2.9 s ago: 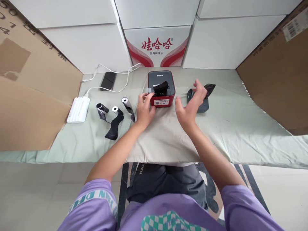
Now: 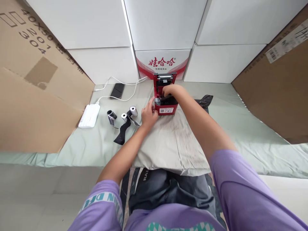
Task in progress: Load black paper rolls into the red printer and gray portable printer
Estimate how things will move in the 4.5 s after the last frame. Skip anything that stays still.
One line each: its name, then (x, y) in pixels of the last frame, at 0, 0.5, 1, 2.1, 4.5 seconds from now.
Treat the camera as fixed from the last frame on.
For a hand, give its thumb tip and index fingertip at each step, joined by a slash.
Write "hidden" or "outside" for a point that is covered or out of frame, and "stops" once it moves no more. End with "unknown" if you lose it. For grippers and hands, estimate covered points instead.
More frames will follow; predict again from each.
thin black paper roll with dark core: (112, 116) (112, 116) (112, 116) (112, 116) (165, 95)
black paper roll with white ends: (167, 98) (156, 82) (104, 97) (116, 104) (120, 113)
right hand: (163, 99)/(163, 97) (154, 87)/(155, 82) (102, 102)/(104, 99) (118, 108)/(118, 106) (167, 79)/(165, 85)

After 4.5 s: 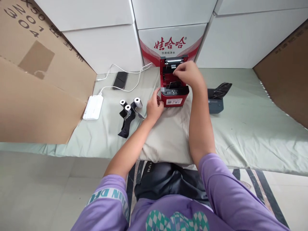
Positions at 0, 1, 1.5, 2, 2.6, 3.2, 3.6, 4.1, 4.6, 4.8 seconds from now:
left hand: (160, 102)/(160, 89) (166, 78)/(166, 70) (167, 84)/(165, 74) (170, 79)/(166, 64) (202, 115)/(203, 98) (209, 120)/(208, 98) (209, 118)/(203, 105) (205, 119)/(201, 106) (204, 119)/(199, 108) (203, 118)/(200, 106)
right hand: (177, 63)/(175, 72) (180, 76)/(182, 66) (179, 83)/(178, 74) (228, 49)/(228, 42) (225, 82)/(216, 85) (225, 82)/(211, 89) (228, 82)/(213, 88) (229, 81)/(213, 87) stops

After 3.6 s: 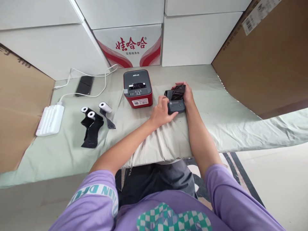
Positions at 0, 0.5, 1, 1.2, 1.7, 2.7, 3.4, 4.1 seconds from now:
left hand: (177, 113)/(170, 101) (173, 115)/(169, 102) (172, 114)/(168, 104) (172, 113)/(168, 103) (172, 113)/(167, 104) (167, 107)/(167, 101) (166, 99)/(165, 84) (171, 105)/(175, 102)
right hand: (185, 78)/(177, 84) (187, 77)/(177, 84) (190, 77)/(178, 84) (189, 77)/(178, 83) (189, 76)/(178, 84) (188, 76)/(178, 84) (182, 79)/(176, 86) (178, 81)/(177, 83)

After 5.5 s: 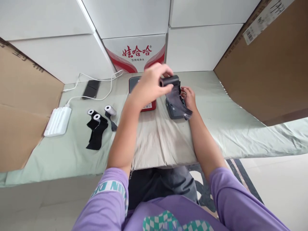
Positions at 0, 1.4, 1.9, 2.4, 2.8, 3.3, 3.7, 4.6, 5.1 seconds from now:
white roll with dark paper tail: (110, 111) (105, 108) (132, 74) (177, 97) (175, 98) (176, 98) (176, 101) hidden hidden
black paper roll with gray tail: (169, 81) (118, 104) stops
left hand: (167, 88)/(171, 80) (107, 107)/(106, 102) (128, 75)/(130, 67) (175, 97)/(175, 96) (174, 97)/(173, 96) (174, 99)/(173, 97) (173, 101)/(174, 102) (172, 97)/(173, 94) (174, 100)/(173, 95)
right hand: (182, 87)/(181, 89) (182, 88)/(182, 89) (182, 88)/(182, 89) (182, 88)/(182, 90) (182, 88)/(182, 90) (182, 89)/(181, 90) (182, 89)/(182, 90) (180, 92)/(178, 91) (178, 98)/(176, 95)

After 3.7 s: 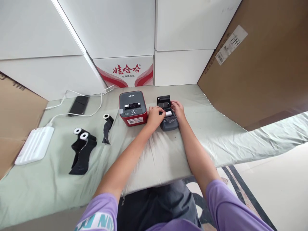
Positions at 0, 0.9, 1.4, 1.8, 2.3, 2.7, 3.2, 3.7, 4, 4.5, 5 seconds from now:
left hand: (164, 113)/(165, 115) (162, 110)/(163, 106) (165, 113)/(164, 107) (165, 114)/(165, 106) (165, 114)/(165, 107) (162, 111)/(165, 107) (162, 111)/(165, 108) (147, 90)/(151, 88) (124, 101)/(123, 97) (122, 112)/(122, 104) (125, 114)/(117, 115)
right hand: (171, 102)/(171, 102) (169, 105)/(168, 104) (168, 110)/(167, 107) (168, 112)/(166, 107) (168, 111)/(166, 107) (168, 111)/(166, 108) (167, 110)/(166, 107) (169, 106)/(169, 107) stops

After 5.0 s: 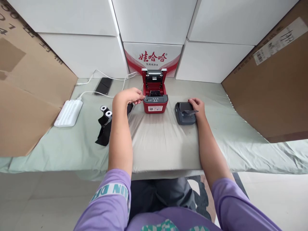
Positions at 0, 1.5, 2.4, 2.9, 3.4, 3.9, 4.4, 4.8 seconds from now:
thin black paper roll with dark core: hidden (131, 73) (124, 96) (121, 104) stops
black paper roll with white ends: (105, 110) (105, 110) (105, 110) (105, 110) (120, 98) (143, 79) (160, 130) (158, 135)
left hand: (146, 101)/(140, 100) (132, 79)/(135, 66) unknown

